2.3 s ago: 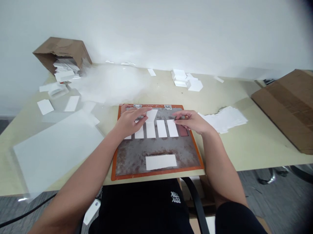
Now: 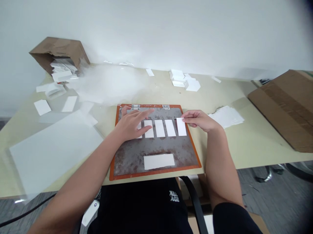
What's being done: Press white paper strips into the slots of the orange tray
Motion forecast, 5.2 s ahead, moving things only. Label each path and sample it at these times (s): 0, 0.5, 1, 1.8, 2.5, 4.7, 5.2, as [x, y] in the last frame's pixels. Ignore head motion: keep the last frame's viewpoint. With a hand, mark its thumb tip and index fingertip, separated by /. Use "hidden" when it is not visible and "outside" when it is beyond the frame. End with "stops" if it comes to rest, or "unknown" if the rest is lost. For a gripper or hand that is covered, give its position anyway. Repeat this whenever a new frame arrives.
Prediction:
hinged metal plate with slots: [154, 140] [154, 140] [154, 140] [154, 140] [154, 140] [153, 84] [153, 84]
left hand: [149, 125]/[154, 112] [149, 125]/[154, 112] [148, 123]/[152, 110] [133, 109]/[136, 108] [134, 113]/[140, 112] [81, 89]/[86, 78] [50, 82]/[72, 73]
right hand: [182, 120]/[182, 119] [181, 121]/[181, 119] [180, 122]/[181, 120] [153, 168]/[149, 160] [154, 166]/[150, 159] [3, 8]/outside [127, 104]/[127, 92]

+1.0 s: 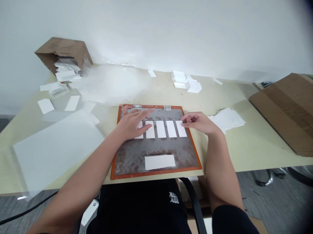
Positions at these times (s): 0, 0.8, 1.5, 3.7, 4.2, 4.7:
hinged metal plate with slots: [155, 142] [154, 140] [154, 141] [153, 84] stops
left hand: [149, 123]/[154, 111] [135, 110]/[138, 109] [136, 114]/[141, 112] [85, 89]/[89, 78] [55, 82]/[76, 73] [115, 66]/[116, 66]
right hand: [181, 123]/[181, 122] [154, 168]/[150, 160] [154, 167]/[150, 159] [15, 11]/outside [129, 105]/[129, 93] [129, 126]/[128, 120]

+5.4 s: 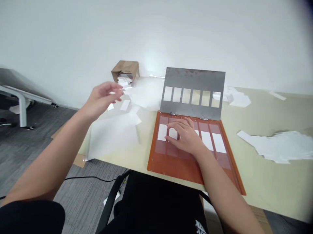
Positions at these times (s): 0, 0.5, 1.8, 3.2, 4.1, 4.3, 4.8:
stack of translucent plastic sheets: [113, 135] [112, 134] [119, 125] stops
left hand: [121, 95]/[121, 89] [91, 160]/[93, 146] [162, 112]/[164, 114] [160, 148]/[157, 138] [162, 136]/[155, 133] [162, 136]/[158, 129] [161, 135]/[164, 122]
right hand: [167, 136]/[168, 131] [166, 136]/[166, 132] [169, 138]/[170, 130] [165, 137]/[166, 138] [166, 128]/[166, 131] stops

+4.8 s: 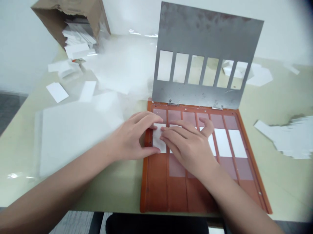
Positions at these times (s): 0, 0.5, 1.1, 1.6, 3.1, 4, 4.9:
left hand: [159, 147]/[163, 126] [158, 144]/[163, 123] [160, 142]/[166, 137] [180, 176]/[165, 150] [185, 183]/[166, 151] [185, 190]/[166, 153] [170, 175]/[166, 158]
right hand: [167, 132]/[166, 138] [165, 133]/[163, 134] [168, 132]/[164, 134] [166, 131]/[163, 135] [168, 125]/[163, 129] [170, 136]/[162, 138] [174, 140]/[162, 140]

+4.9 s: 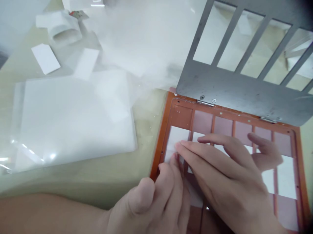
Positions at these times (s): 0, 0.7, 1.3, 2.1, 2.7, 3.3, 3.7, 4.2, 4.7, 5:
left hand: [184, 206]/[179, 175] [184, 205]/[178, 175] [186, 212]/[182, 174] [198, 222]/[184, 173] [197, 219]/[184, 173] [193, 213]/[183, 173] [193, 215]/[181, 176] outside/[176, 169] [192, 212]/[175, 165] [188, 180]/[176, 156]
right hand: [198, 156]/[179, 151] [199, 156]/[178, 151] [202, 152]/[185, 149] [196, 154]/[181, 152] [198, 154]/[180, 152] [197, 157]/[179, 153] [197, 161]/[178, 155] [219, 153]/[184, 150] [211, 153]/[179, 150] [199, 148]/[178, 139]

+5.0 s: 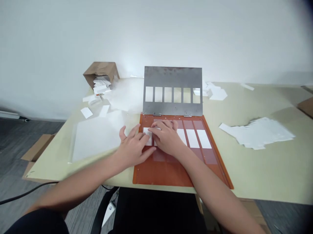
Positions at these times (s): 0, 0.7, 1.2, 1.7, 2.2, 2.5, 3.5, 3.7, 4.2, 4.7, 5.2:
white paper strip: [147, 136] [147, 135] [147, 136] [185, 129] [228, 125] [234, 129] hidden hidden hidden hidden hidden
left hand: [153, 147]/[149, 140] [150, 144]/[145, 130] [151, 145]/[145, 130] [172, 128]/[172, 121] [155, 128]/[159, 128] [152, 129]/[158, 130] [149, 129]/[156, 124] [151, 130]/[157, 125] [152, 131]/[156, 125] [152, 131]/[156, 125] [154, 132]/[158, 128]
right hand: [156, 133]/[149, 133] [146, 139]/[149, 130] [147, 137]/[148, 133] [193, 127]/[192, 120] [224, 127]/[226, 120] [228, 131]/[231, 124] [161, 147]/[163, 131] [162, 145]/[162, 130] [162, 145]/[165, 134] stops

